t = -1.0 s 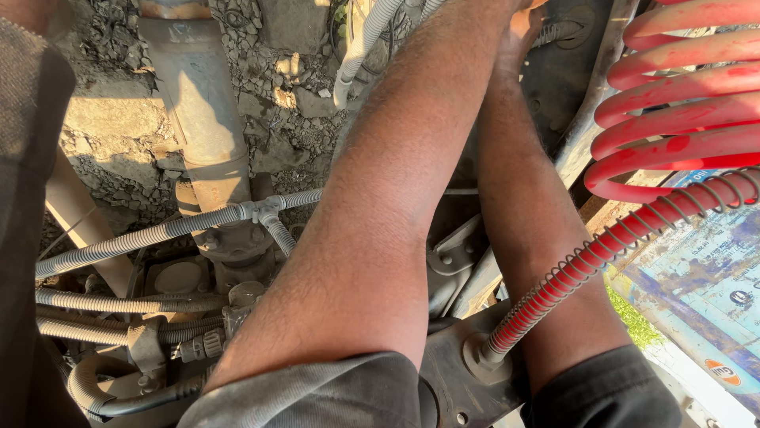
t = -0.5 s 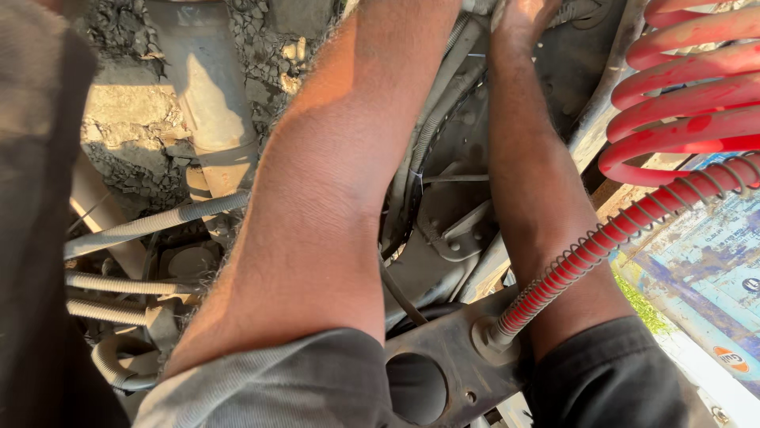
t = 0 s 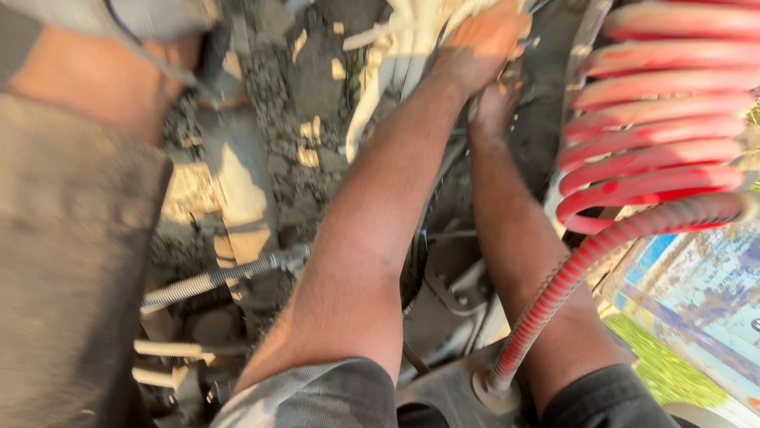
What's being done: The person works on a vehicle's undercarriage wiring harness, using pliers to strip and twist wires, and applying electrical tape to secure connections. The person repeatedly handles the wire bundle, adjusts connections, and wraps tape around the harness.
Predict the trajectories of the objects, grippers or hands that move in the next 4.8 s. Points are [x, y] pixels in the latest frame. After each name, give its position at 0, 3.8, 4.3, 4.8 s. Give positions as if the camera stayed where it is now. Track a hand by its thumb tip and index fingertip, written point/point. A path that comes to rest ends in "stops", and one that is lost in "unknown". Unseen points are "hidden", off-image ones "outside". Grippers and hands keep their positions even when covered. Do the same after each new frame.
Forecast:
bunch of red-handled pliers, yellow screwdriver and wire: hidden [582, 399] [414, 394] [428, 382]
black and green electrical tape rolls: hidden [598, 412] [625, 314] [651, 424]
right hand: [492, 43]/[508, 23] [609, 391]/[624, 339] [469, 398]/[426, 347] [554, 387]/[558, 340]

